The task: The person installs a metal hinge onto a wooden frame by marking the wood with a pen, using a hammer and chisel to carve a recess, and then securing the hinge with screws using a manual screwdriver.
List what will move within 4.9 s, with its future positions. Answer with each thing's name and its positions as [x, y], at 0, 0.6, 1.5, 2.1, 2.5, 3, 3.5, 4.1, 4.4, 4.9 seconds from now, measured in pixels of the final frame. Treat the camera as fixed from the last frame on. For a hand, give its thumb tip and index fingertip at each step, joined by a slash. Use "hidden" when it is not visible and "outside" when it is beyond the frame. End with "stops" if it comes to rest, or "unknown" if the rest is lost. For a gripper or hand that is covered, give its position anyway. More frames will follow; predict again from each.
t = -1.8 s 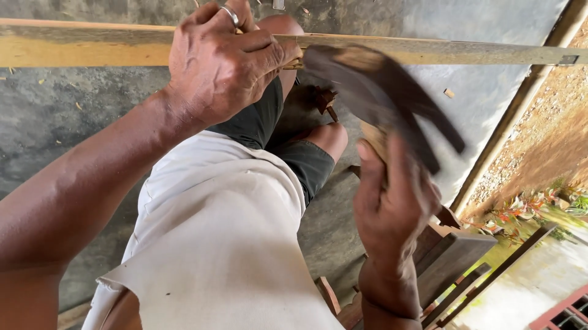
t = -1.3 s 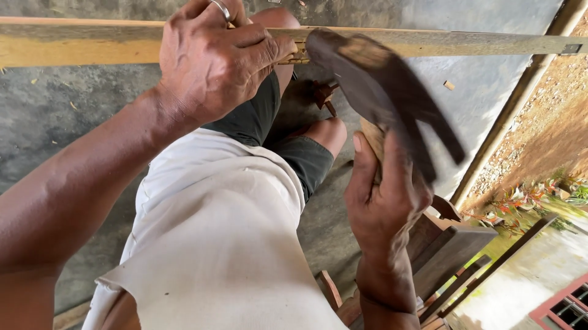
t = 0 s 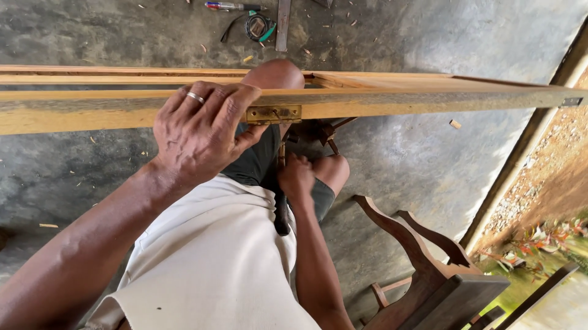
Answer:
claw hammer: [281, 179] [280, 176] [280, 176] [280, 176] [280, 176] [280, 176] [280, 176] [280, 176] [281, 173] [367, 232]
wooden door frame: [312, 93] [293, 99] [304, 97] [311, 96] [298, 97] [298, 98] [305, 100] [334, 103] [331, 102] [325, 106]
brass hinge: [273, 114] [269, 115] [273, 113] [276, 113] [273, 114] [274, 114] [276, 114] [298, 114] stops
metal nail: [276, 114] [280, 114] [312, 118] [332, 121] [320, 120] [319, 120] [315, 118] [305, 115] stops
left hand: [266, 116]/[253, 88] [265, 110]/[256, 120] [271, 116]/[261, 113] [273, 115]/[264, 117] [270, 115]/[259, 114] [266, 111]/[259, 115] [280, 124]/[259, 111] [300, 110]/[300, 107] [299, 109]/[299, 103] [301, 106]/[300, 107]
right hand: [286, 167]/[289, 157] [289, 117]/[289, 112] [383, 108]/[384, 110] [321, 117]/[319, 111] [311, 116]/[309, 111] [312, 115]/[309, 110] [305, 115]/[307, 110] [331, 140]/[362, 117] [281, 162]/[284, 159] [370, 228]/[366, 208]

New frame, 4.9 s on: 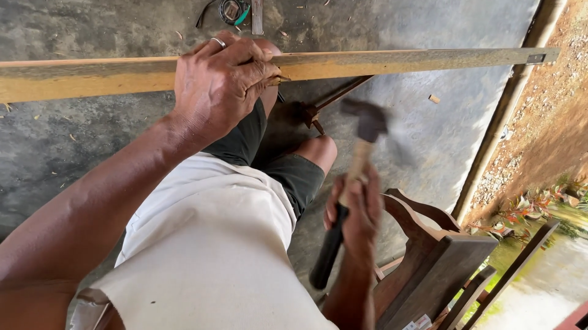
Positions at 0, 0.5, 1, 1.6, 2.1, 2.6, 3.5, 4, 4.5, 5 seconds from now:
claw hammer: [351, 183] [347, 157] [336, 150] [341, 145] [340, 183] [268, 154] stops
wooden door frame: [299, 66] [304, 63] [303, 60] [303, 56] [292, 62] [291, 57] [279, 59] [281, 56] [253, 56] [249, 55]
brass hinge: [273, 77] [277, 79] [275, 77] [276, 76] [263, 78] [252, 74] [251, 75] [251, 72] [226, 74] [223, 73]
metal nail: [283, 78] [287, 78] hidden hidden [279, 74] [279, 74] [266, 76] [257, 75] [246, 74] [243, 75]
left hand: [276, 69]/[275, 69] [276, 70]/[280, 69] [281, 67]/[279, 67] [284, 67]/[283, 62] [278, 89]/[268, 65] [235, 75]/[213, 45] [212, 72]/[241, 73] [228, 66]/[220, 63] [218, 62]/[198, 70] [217, 62]/[197, 65]
right hand: [354, 181]/[349, 164] [344, 181]/[358, 143] [337, 176]/[343, 139] [341, 178]/[348, 138] [332, 191]/[351, 161] [264, 149]/[268, 133] [281, 83]/[276, 76] [345, 72]/[348, 70] [251, 75]/[247, 68] [248, 74]/[246, 69]

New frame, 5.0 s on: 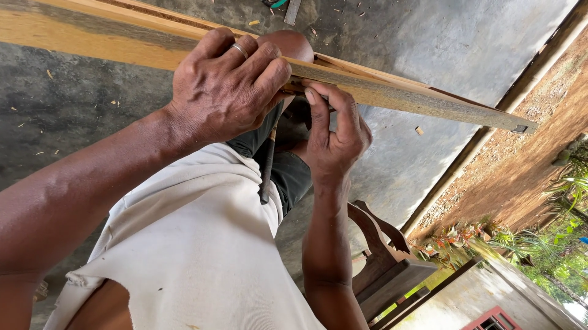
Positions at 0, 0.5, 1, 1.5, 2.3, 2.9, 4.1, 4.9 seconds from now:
claw hammer: [270, 148] [270, 148] [270, 148] [299, 168] [358, 182] [356, 181] [295, 169] [265, 152]
wooden door frame: [326, 78] [333, 79] [372, 93] [365, 94] [340, 83] [342, 81] [342, 87] [342, 78]
brass hinge: [293, 86] [290, 86] [319, 89] [313, 91] [305, 87] hidden [303, 90] [296, 82]
metal nail: [312, 93] [301, 90] hidden hidden hidden hidden [289, 90] [291, 87]
left hand: [293, 74]/[267, 69] [300, 108]/[310, 45] [305, 83]/[296, 79] [302, 85]/[287, 83] [303, 80]/[304, 79] [304, 81]/[305, 74] [291, 99]/[298, 46] [290, 82]/[286, 56]
right hand: [316, 93]/[315, 87] [304, 90]/[309, 86] [346, 142]/[337, 148] [297, 151]/[299, 153] [351, 210]/[366, 181] [349, 207]/[363, 180] [291, 180]/[297, 159] [302, 96]/[305, 83]

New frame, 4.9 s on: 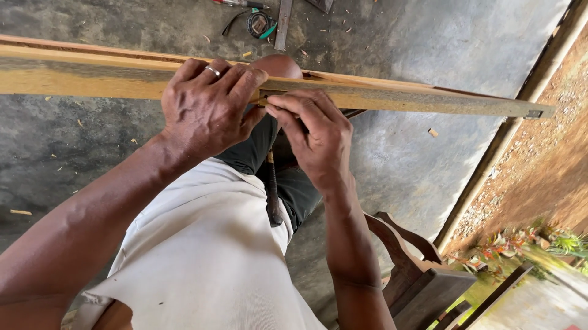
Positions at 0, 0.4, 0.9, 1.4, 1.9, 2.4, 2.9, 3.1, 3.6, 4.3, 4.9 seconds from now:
claw hammer: [271, 170] [271, 170] [271, 170] [271, 170] [258, 169] [264, 150] [284, 129] [291, 121] stops
wooden door frame: [312, 88] [312, 86] [325, 87] [348, 112] [320, 85] [311, 94] [312, 74] [305, 48] [302, 34] [296, 47] [295, 43]
brass hinge: [271, 97] [273, 102] [291, 101] [289, 104] [240, 88] [224, 101] [243, 95] [246, 84] [246, 87] [245, 102] [245, 100]
left hand: [266, 98]/[257, 76] [269, 100]/[258, 80] [269, 87]/[274, 94] [276, 107]/[279, 110] [232, 91]/[225, 94] [219, 109]/[211, 110] [233, 97]/[236, 99] [228, 91]/[239, 86] [239, 96]/[230, 75] [234, 110]/[221, 77] [236, 107]/[223, 76]
right hand: [271, 108]/[271, 96] [294, 103]/[292, 108] [329, 128]/[327, 114] [296, 129]/[320, 115] [264, 153]/[280, 135] [278, 136]/[287, 131] [335, 143]/[344, 149] [439, 34]/[448, 5] outside outside outside

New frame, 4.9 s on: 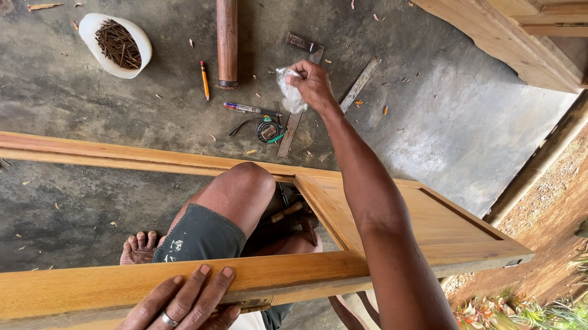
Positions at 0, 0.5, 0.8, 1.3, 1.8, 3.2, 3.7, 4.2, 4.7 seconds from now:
wooden door frame: [308, 234] [306, 236] [306, 242] [283, 307] outside outside outside outside outside
brass hinge: [246, 303] [247, 306] [250, 308] [244, 329] [232, 327] outside outside outside outside
small clear plastic bag: [291, 90] [309, 94] [319, 97] stops
small screw: hidden hidden hidden [307, 317] outside hidden hidden hidden hidden
left hand: [235, 308]/[227, 272] [235, 312]/[227, 271] [240, 315]/[224, 301] [216, 322]/[234, 324] [224, 328]/[218, 318] outside/[210, 317] outside/[214, 320] outside/[213, 323] outside/[217, 329]
right hand: [286, 80]/[288, 73] [283, 68]/[284, 66] [282, 73]/[284, 72] outside/[314, 328] outside outside outside outside outside

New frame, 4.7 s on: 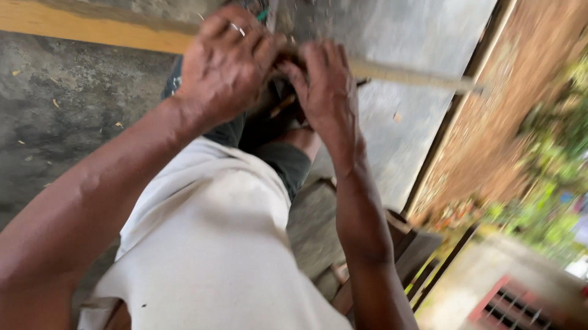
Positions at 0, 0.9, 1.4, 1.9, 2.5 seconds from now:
wooden door frame: [294, 57] [330, 43] [321, 46] [321, 57] [320, 76]
black-handled screwdriver: hidden [302, 81] [344, 112] [362, 87] [340, 77]
left hand: [279, 52]/[277, 38] [294, 64]/[281, 37] [283, 48]/[279, 28] [268, 62]/[285, 32] [269, 73]/[280, 50]
right hand: [283, 64]/[301, 62] [333, 82]/[328, 76] [345, 114]/[344, 107] [360, 93]/[371, 79] [344, 84]/[352, 72]

